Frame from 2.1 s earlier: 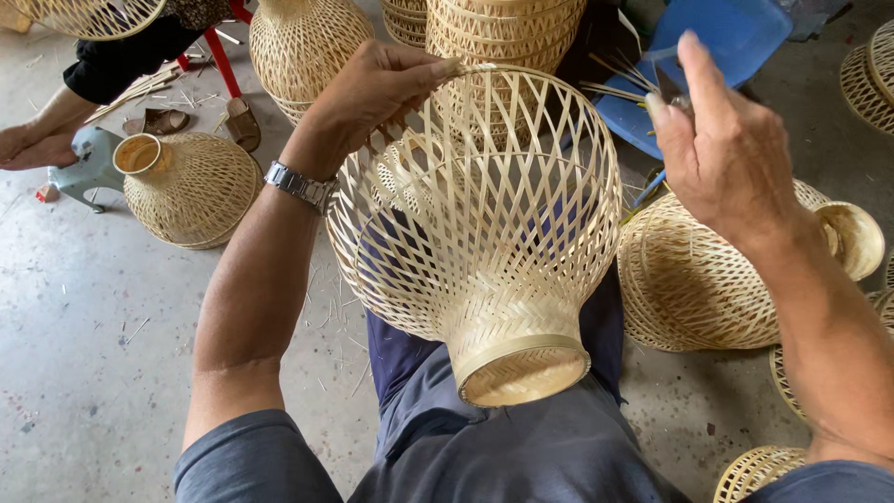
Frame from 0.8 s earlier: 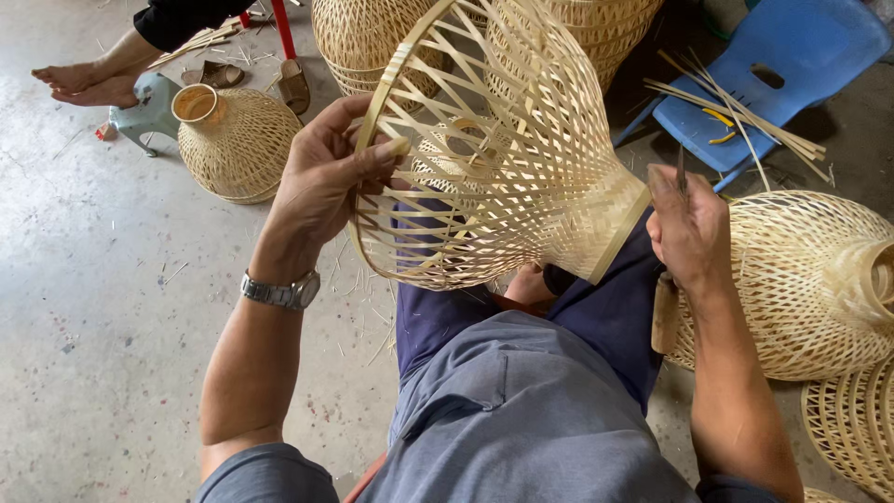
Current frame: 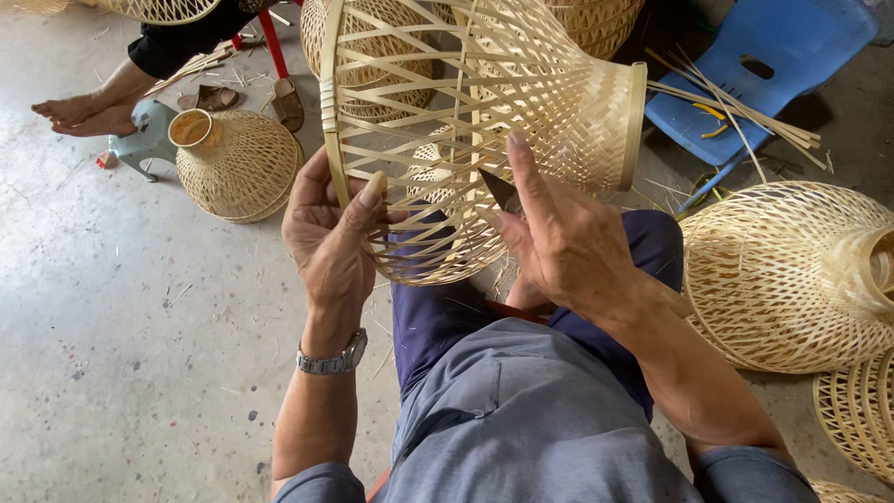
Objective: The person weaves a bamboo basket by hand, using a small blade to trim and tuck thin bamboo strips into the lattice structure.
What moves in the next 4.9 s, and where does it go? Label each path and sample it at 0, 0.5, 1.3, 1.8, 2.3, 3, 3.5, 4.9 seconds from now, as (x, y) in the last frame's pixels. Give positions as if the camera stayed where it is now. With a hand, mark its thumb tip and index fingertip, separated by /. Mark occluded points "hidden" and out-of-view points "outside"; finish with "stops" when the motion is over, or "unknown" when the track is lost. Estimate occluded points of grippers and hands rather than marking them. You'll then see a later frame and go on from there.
woven bamboo basket: (475, 126) (481, 130) (441, 109) (441, 94) (441, 92) (433, 96) (436, 101) (415, 99)
small knife with wooden handle: (559, 231) (585, 238) (620, 249) (592, 191) (584, 180) (573, 187) (570, 195) (721, 83)
left hand: (369, 186)/(346, 141) (373, 191)/(349, 147) (334, 184)/(307, 143) (335, 190)/(300, 144) (339, 192)/(302, 146) (342, 198)/(305, 154) (337, 195)/(304, 155) (299, 188)/(271, 145)
right hand: (488, 221)/(522, 137) (494, 212)/(482, 157) (528, 224)/(542, 147) (521, 166)/(556, 80) (517, 155)/(551, 71) (509, 150)/(515, 82) (493, 168)/(510, 90) (694, 54)/outside

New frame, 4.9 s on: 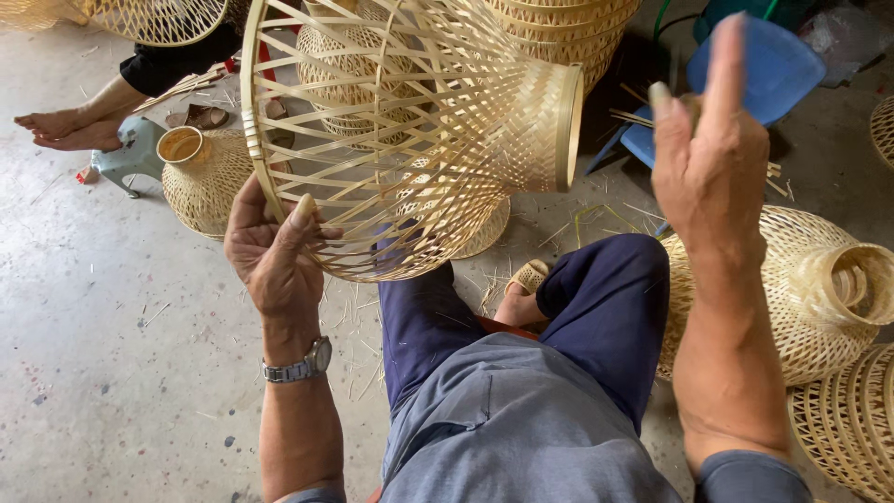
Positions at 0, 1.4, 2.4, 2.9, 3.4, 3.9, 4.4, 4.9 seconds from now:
woven bamboo basket: (412, 123) (436, 117) (417, 120) (397, 102) (391, 107) stops
small knife with wooden handle: (691, 115) (621, 224) (675, 125) (569, 200) (558, 192) (565, 176) (579, 175) (592, 175)
left hand: (300, 204)/(274, 163) (332, 203)/(308, 159) (276, 194)/(257, 147) (285, 187)/(249, 144) (285, 197)/(246, 151) (284, 200)/(248, 157) (272, 195)/(235, 150) (278, 191)/(246, 150)
right hand: (667, 89)/(735, 21) (517, 159)/(508, 99) (647, 110)/(683, 60) (520, 186)/(562, 101) (499, 178)/(514, 106) (531, 145)/(550, 89) (544, 168)/(576, 92) (551, 148)/(562, 92)

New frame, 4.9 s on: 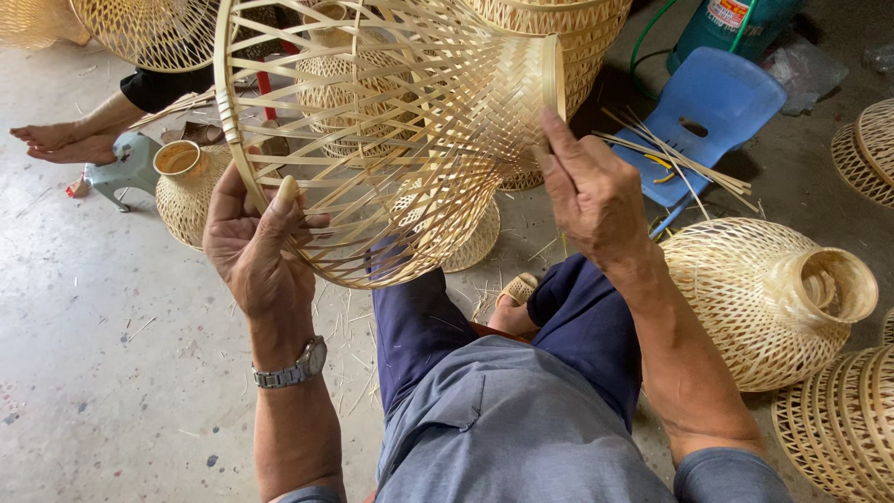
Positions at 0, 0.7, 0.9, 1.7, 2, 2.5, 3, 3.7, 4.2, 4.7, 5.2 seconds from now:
woven bamboo basket: (388, 116) (402, 109) (406, 104) (407, 109) (410, 111) (413, 113) (398, 112) (421, 109) (433, 129) (470, 144) (465, 127)
small knife with wooden handle: (576, 182) (559, 223) (527, 230) (517, 196) (514, 196) (528, 209) (540, 294) (529, 244) (604, 148) (580, 128) (589, 149)
left hand: (283, 188)/(254, 149) (274, 182)/(254, 146) (273, 185)/(253, 149) (280, 194)/(255, 152) (282, 195)/(256, 153) (307, 194)/(278, 154) (285, 193)/(260, 155) (284, 191)/(263, 150) (284, 186)/(268, 148) (383, 190)/(337, 146) (399, 201)/(375, 172)
right hand: (538, 157)/(549, 106) (537, 210)/(568, 144) (484, 229)/(513, 153) (466, 186)/(498, 110) (468, 183)/(486, 115) (468, 184)/(467, 129) (464, 303)/(427, 258) (496, 242)/(497, 181) (541, 157)/(586, 114) (533, 142)/(566, 110) (546, 150)/(569, 135)

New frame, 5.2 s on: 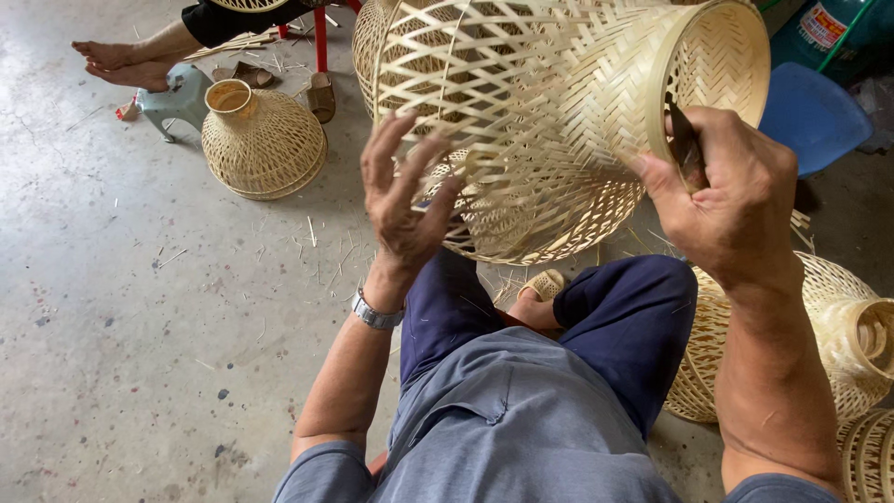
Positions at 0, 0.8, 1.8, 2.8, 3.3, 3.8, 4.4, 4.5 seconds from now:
woven bamboo basket: (559, 109) (551, 106) (542, 103) (564, 116) (552, 115) (550, 116) (559, 117) (565, 113)
small knife with wooden handle: (689, 154) (691, 179) (687, 204) (667, 211) (664, 216) (674, 222) (695, 218) (720, 215)
left hand: (467, 175)/(453, 140) (470, 183)/(442, 149) (373, 148)/(384, 128) (471, 163)/(444, 130) (476, 173)/(454, 149) (371, 122)/(365, 90) (379, 131)/(392, 125) (379, 129)/(393, 124)
right hand: (639, 148)/(670, 136) (624, 168)/(666, 156) (642, 167)/(652, 161) (623, 190)/(657, 203) (620, 202)/(648, 204) (628, 203)/(652, 200) (624, 195)/(661, 194) (631, 192)/(666, 195)

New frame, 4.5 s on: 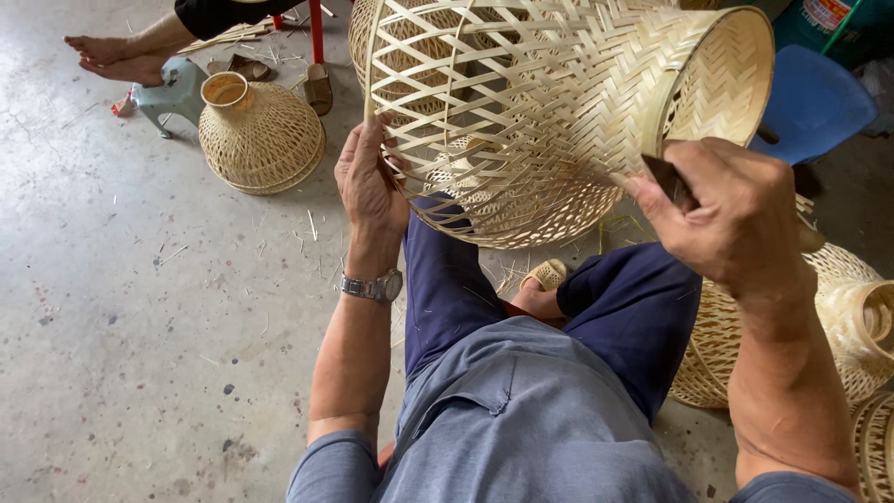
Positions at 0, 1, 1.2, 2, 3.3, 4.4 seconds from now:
woven bamboo basket: (559, 101) (572, 77) (571, 85) (580, 72) (561, 112) (537, 86)
small knife with wooden handle: (719, 200) (713, 159) (720, 148) (741, 153) (727, 192) (659, 233)
left hand: (369, 124)/(384, 118) (388, 114)/(404, 98) (395, 115)/(412, 112) (399, 120)/(417, 110) (400, 118)/(430, 110) (439, 156)/(434, 135)
right hand: (628, 179)/(664, 181) (647, 143)/(679, 157) (657, 133)/(690, 152) (702, 101)/(719, 128) (692, 136)/(699, 144) (541, 200)/(575, 118)

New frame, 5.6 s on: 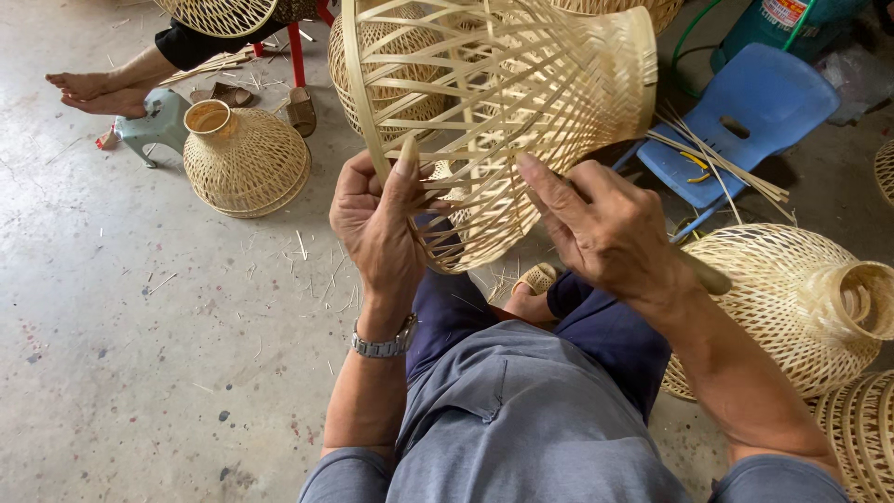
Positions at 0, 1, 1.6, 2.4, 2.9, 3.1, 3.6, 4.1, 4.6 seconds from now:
woven bamboo basket: (492, 106) (514, 99) (500, 98) (490, 92) (508, 101) (511, 99) (513, 95) stops
small knife with wooden handle: (622, 228) (620, 232) (573, 243) (589, 243) (592, 240) (590, 244) (584, 240) (593, 244) (582, 246)
left hand: (399, 157)/(402, 149) (374, 163)/(384, 146) (408, 161)/(410, 138) (421, 170)/(415, 141) (416, 168)/(417, 142) (415, 166)/(418, 141) (422, 169)/(418, 142) (443, 173)/(431, 143) (440, 173)/(431, 147)
right hand: (538, 206)/(518, 157) (511, 200)/(530, 118) (464, 221)/(452, 149) (474, 219)/(485, 134) (493, 219)/(496, 150) (487, 220)/(493, 144) (475, 219)/(488, 132) (481, 218)/(491, 128) (479, 215)/(499, 129)

